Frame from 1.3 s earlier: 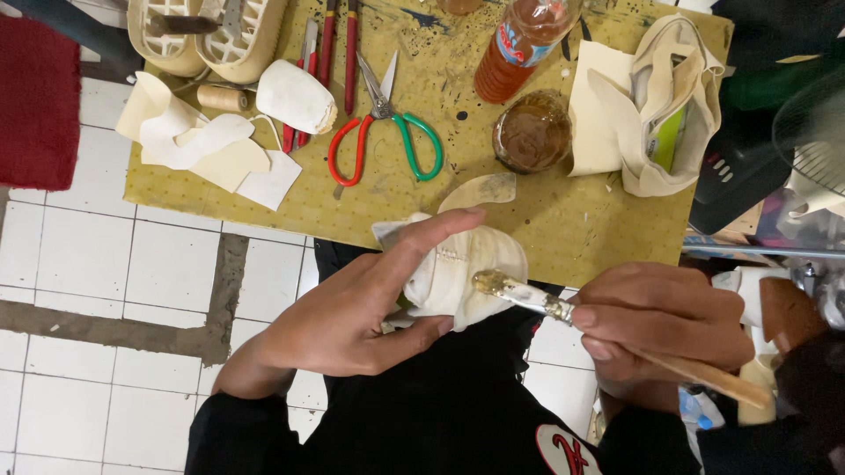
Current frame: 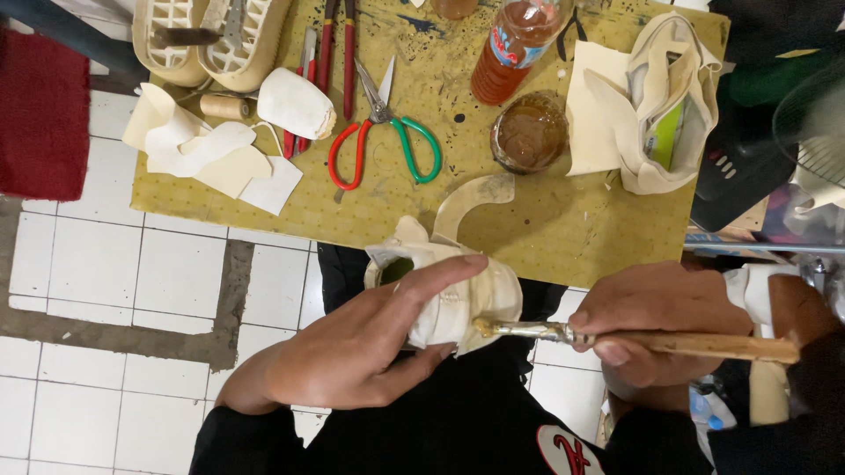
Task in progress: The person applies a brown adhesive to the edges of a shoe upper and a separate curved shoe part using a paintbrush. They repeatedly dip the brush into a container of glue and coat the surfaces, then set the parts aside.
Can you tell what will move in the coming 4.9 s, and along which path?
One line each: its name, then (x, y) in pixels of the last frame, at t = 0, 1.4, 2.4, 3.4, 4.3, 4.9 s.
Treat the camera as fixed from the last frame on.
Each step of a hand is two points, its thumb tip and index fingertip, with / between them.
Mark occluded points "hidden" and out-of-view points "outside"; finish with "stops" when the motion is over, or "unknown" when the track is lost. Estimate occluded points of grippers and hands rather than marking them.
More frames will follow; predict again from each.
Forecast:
cream shoe upper on a last: (442, 293) (440, 290) (412, 247) (438, 260) (440, 270) (443, 269)
wooden-handled paintbrush: (636, 339) (620, 297) (595, 129) (660, 257) (616, 320) (626, 332)
left hand: (447, 355)/(474, 267) (434, 297)/(445, 236) (387, 287)/(413, 305) (442, 279)/(414, 231) (448, 290)/(433, 242) (450, 290)/(436, 240)
right hand: (597, 358)/(578, 328) (587, 279)/(575, 280) (582, 137)/(580, 129) (657, 262)/(644, 245) (577, 324)/(578, 307) (578, 335)/(579, 321)

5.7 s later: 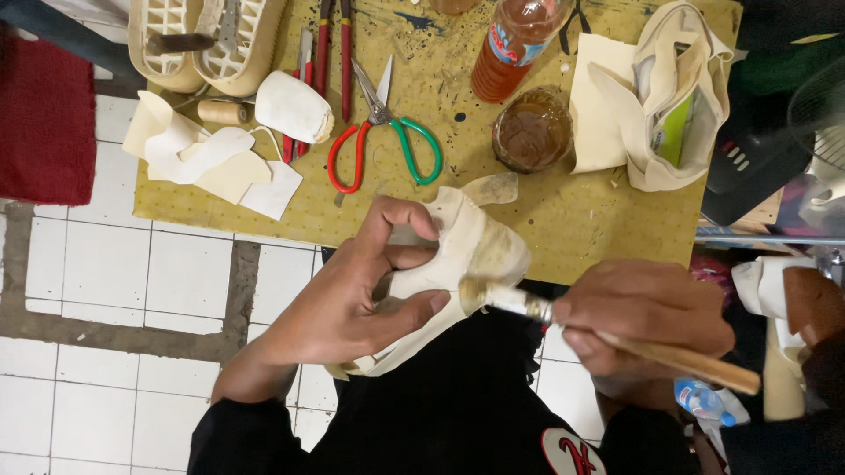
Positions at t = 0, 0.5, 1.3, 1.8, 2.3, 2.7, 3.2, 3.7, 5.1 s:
cream shoe upper on a last: (440, 277) (435, 280) (424, 274) (420, 266) (419, 258) (326, 235) (374, 256) (420, 248) (439, 264)
wooden-handled paintbrush: (607, 332) (631, 349) (624, 356) (634, 327) (647, 279) (584, 147) (651, 146) (695, 161) (552, 369)
left hand: (445, 303)/(427, 252) (440, 286)/(422, 238) (424, 276)/(405, 218) (420, 275)/(412, 233) (417, 275)/(392, 281) (279, 285)/(306, 207) (293, 291)/(359, 232) (324, 290)/(401, 227) (404, 351)/(423, 279)
right hand: (567, 329)/(567, 320) (579, 357)/(575, 337) (584, 355)/(575, 337) (604, 333)/(608, 307) (628, 265)/(610, 270) (563, 154)/(560, 143) (633, 141)/(618, 163) (714, 162)/(695, 163) (551, 387)/(548, 378)

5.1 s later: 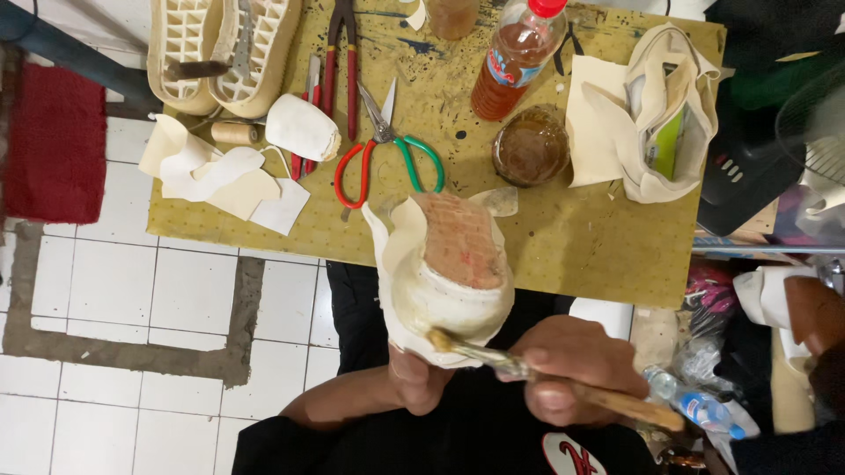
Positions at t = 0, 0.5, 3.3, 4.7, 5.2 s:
cream shoe upper on a last: (442, 277) (411, 277) (371, 276) (420, 284) (415, 274)
wooden-handled paintbrush: (554, 377) (571, 379) (652, 312) (634, 344) (584, 338)
left hand: (410, 363)/(427, 293) (426, 385)/(394, 327) (463, 349)/(448, 351) (404, 308)/(419, 256) (375, 259)/(409, 246)
right hand: (555, 396)/(550, 386) (553, 382)/(561, 372) (603, 310)/(596, 292) (577, 339)/(568, 328) (545, 335)/(541, 331)

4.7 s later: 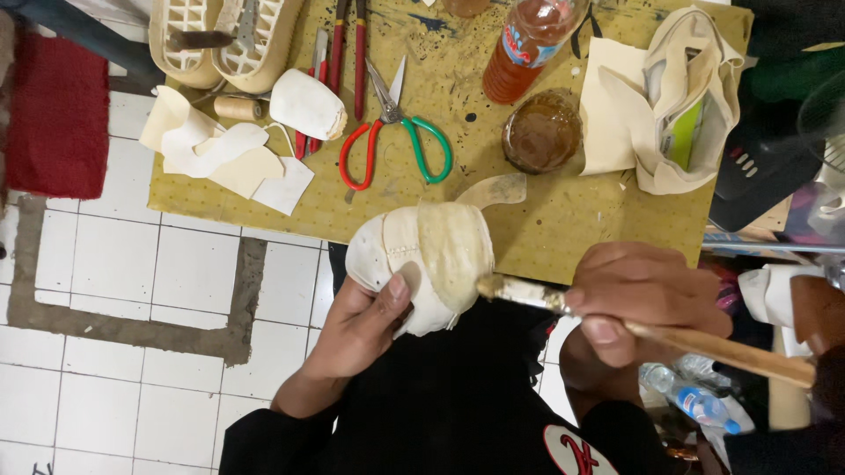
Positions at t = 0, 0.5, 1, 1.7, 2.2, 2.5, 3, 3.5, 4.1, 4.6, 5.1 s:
cream shoe upper on a last: (422, 264) (418, 254) (431, 253) (427, 254) (365, 252) (401, 262) (441, 245) (447, 230) (453, 248) (446, 225) (446, 231)
wooden-handled paintbrush: (643, 329) (590, 322) (624, 302) (616, 306) (586, 116) (609, 125) (706, 209) (655, 371) (669, 329) (610, 402) (618, 408)
left hand: (405, 287)/(422, 235) (377, 237)/(412, 225) (398, 243)/(438, 226) (398, 252)/(421, 273) (253, 224)/(359, 211) (313, 221)/(402, 221) (349, 258)/(445, 236) (376, 263)/(426, 261) (366, 295)/(412, 292) (394, 307)/(409, 302) (407, 331)/(429, 308)
right hand: (583, 322)/(574, 311) (549, 318)/(546, 314) (586, 306)/(580, 289) (593, 296)/(583, 281) (571, 123)/(565, 130) (602, 120)/(587, 127) (694, 221)/(675, 223) (588, 363)/(587, 344) (608, 332)/(604, 310) (561, 378)/(564, 360) (566, 368)/(567, 365)

